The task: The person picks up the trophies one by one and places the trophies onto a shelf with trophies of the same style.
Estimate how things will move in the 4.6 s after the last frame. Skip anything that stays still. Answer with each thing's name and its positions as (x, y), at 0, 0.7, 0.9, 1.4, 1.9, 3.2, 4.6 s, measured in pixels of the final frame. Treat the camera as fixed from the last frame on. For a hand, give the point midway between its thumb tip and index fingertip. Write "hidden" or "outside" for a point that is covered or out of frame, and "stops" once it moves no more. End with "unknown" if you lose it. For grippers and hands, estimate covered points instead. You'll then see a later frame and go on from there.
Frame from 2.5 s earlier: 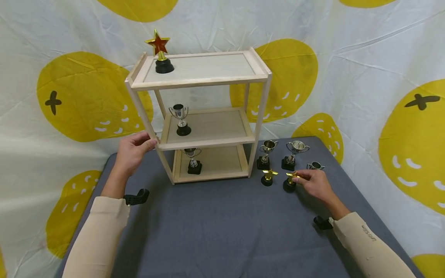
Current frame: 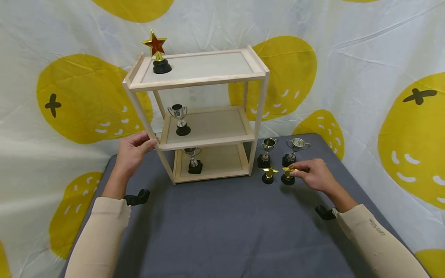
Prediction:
gold star trophy with black base: (289, 175) (288, 173) (288, 173) (285, 172) (284, 170) (278, 170) (269, 168)
right hand: (295, 172) (294, 169) (294, 168) (292, 167) (289, 166) (283, 165) (274, 165)

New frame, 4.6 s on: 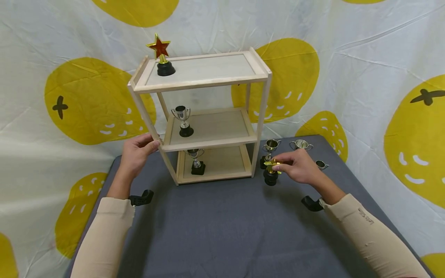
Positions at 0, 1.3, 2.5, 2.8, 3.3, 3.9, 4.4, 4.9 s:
gold star trophy with black base: (271, 169) (263, 169) (255, 170) (253, 171) (250, 170) (248, 169) (244, 170) (240, 170)
right hand: (276, 166) (270, 167) (260, 167) (258, 167) (256, 168) (252, 166) (248, 167) (245, 166)

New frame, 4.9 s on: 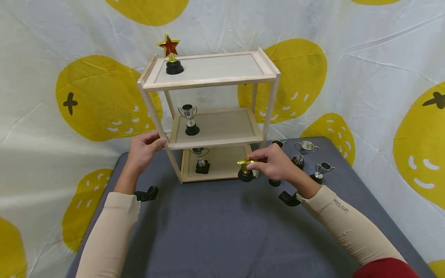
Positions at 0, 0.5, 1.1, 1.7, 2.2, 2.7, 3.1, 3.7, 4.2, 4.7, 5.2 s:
gold star trophy with black base: (245, 169) (242, 169) (239, 167) (235, 167) (233, 166) (231, 166) (228, 165) (224, 165) (222, 163) (220, 160) (216, 157)
right hand: (250, 166) (247, 165) (243, 164) (239, 165) (236, 163) (233, 164) (231, 163) (227, 162) (225, 159) (222, 157) (218, 152)

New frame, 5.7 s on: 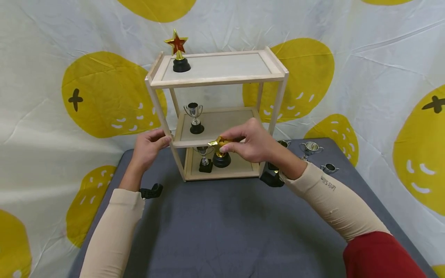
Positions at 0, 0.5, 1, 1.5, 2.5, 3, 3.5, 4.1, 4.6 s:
gold star trophy with black base: (221, 152) (220, 147) (219, 141) (216, 137) (214, 124) (213, 115) (212, 110) (211, 102) (210, 94)
right hand: (224, 148) (222, 142) (221, 138) (219, 133) (216, 119) (216, 111) (215, 104) (212, 95) (211, 86)

